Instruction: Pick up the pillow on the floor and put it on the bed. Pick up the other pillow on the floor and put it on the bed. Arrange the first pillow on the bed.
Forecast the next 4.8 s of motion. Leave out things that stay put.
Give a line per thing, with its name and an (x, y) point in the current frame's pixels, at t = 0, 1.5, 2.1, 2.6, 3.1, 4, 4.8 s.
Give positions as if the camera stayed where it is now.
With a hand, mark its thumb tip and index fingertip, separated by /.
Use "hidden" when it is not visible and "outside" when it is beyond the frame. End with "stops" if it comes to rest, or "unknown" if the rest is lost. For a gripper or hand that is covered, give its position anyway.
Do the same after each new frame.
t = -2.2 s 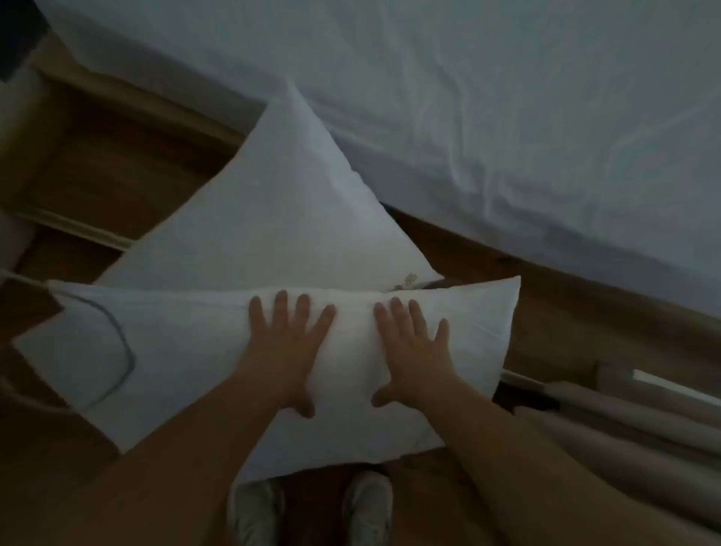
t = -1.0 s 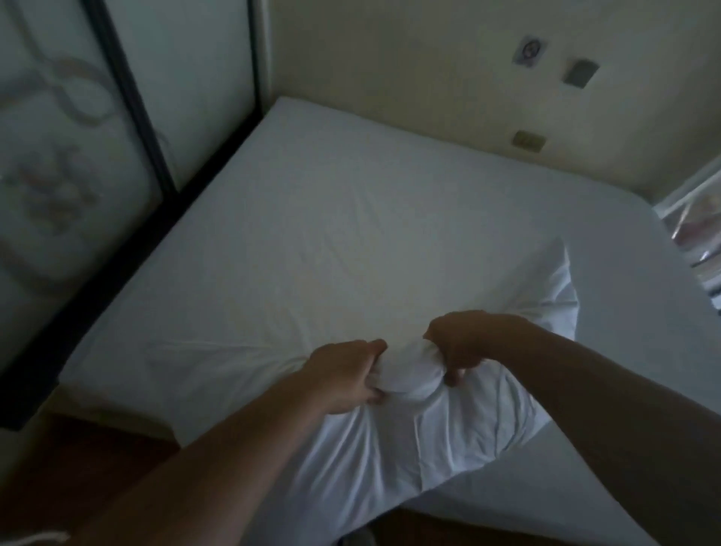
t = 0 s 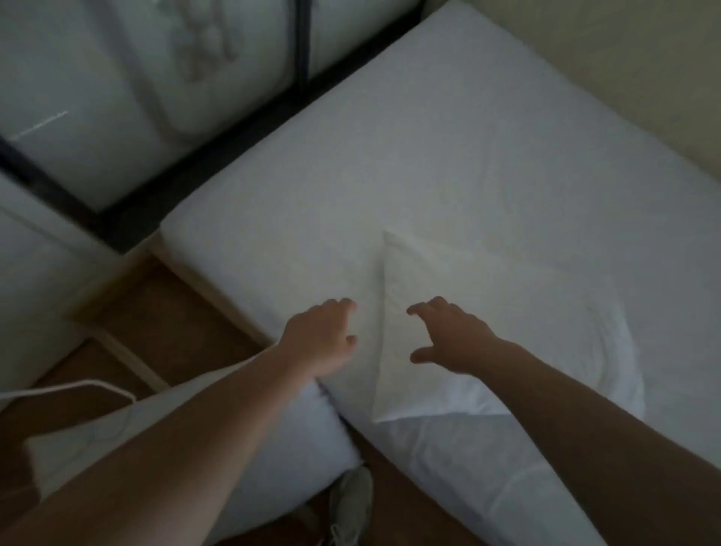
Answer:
white pillow: (248, 462) (206, 472) (337, 282) (367, 225) (365, 233) (387, 228) (461, 75)
left hand: (355, 332)/(353, 304) (124, 524)/(137, 513) (298, 350)/(294, 318) (372, 256)/(345, 211) (384, 240)/(352, 196) (366, 218)/(355, 217) (457, 91)/(452, 80)
right hand: (408, 357)/(409, 306) (194, 479)/(202, 461) (376, 264)/(377, 235) (428, 222)/(411, 173) (405, 230)/(390, 188) (395, 198)/(401, 200) (465, 44)/(474, 35)

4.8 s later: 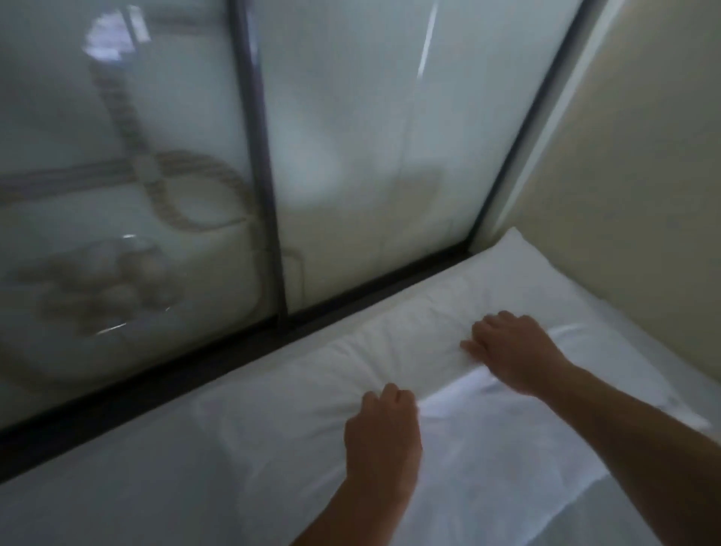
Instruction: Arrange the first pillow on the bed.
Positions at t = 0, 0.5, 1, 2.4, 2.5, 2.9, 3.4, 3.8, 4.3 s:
white pillow: (439, 417) (422, 404) (423, 395) (474, 340) stops
left hand: (422, 452)/(410, 434) (463, 445)/(422, 368) (446, 438)/(404, 372) (507, 333)/(488, 312) (505, 340)/(481, 311) (498, 339)/(475, 310) (515, 339)/(489, 303) (493, 326)/(466, 303) (511, 303)/(487, 278)
right hand: (460, 353)/(475, 345) (460, 356)/(504, 343) (451, 351)/(501, 372) (530, 292)/(547, 294) (513, 296)/(538, 294) (499, 290)/(520, 277) (534, 293)/(540, 276) (497, 309)/(498, 291) (551, 302)/(565, 292)

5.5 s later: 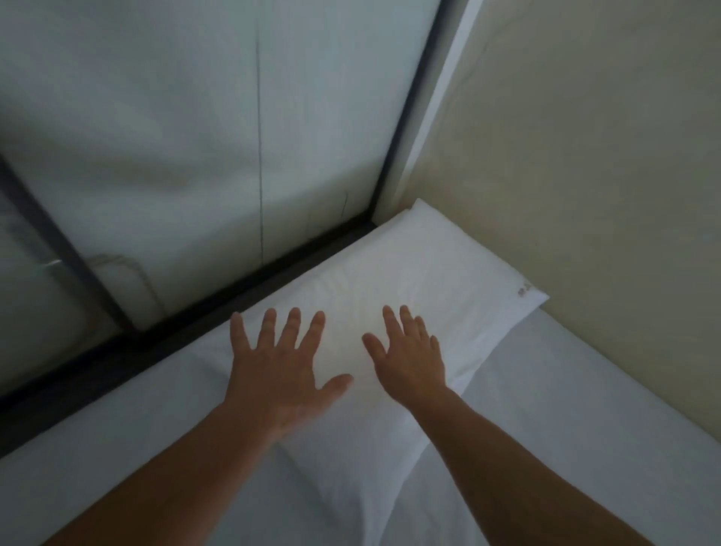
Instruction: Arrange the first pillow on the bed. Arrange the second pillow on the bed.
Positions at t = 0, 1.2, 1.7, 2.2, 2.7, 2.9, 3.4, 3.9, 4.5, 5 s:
left hand: (348, 371)/(317, 303) outside outside outside unknown
right hand: (369, 333)/(389, 304) outside outside outside unknown

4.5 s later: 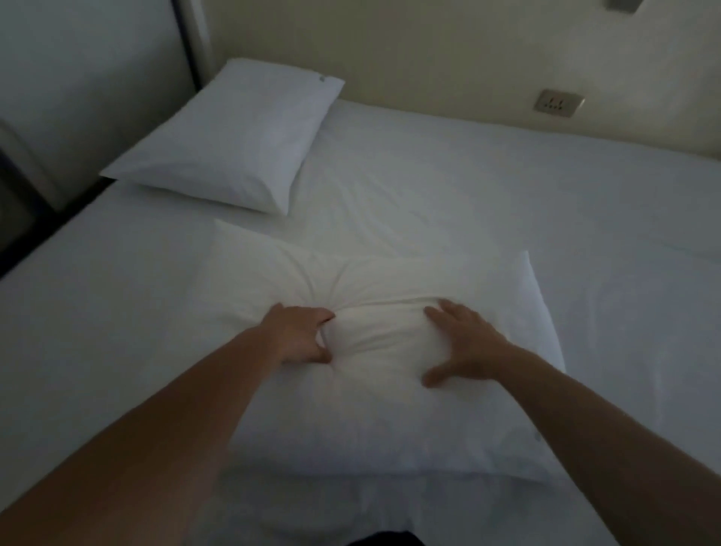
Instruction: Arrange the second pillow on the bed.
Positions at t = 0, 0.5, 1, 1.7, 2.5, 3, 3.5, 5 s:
white pillow: (372, 360) (370, 359) (282, 309) (133, 317) (168, 323) (142, 345) stops
left hand: (334, 358)/(335, 309) (307, 361)/(299, 349) (145, 239)/(148, 242) outside/(9, 295) (1, 308)/(9, 353) outside (43, 314)/outside outside
right hand: (425, 377)/(431, 308) (447, 349)/(441, 349) (357, 201)/(347, 202) (105, 216)/(102, 199) (186, 171)/(199, 183) (168, 185)/(192, 189) (50, 291)/(11, 268) (33, 281)/(30, 254)

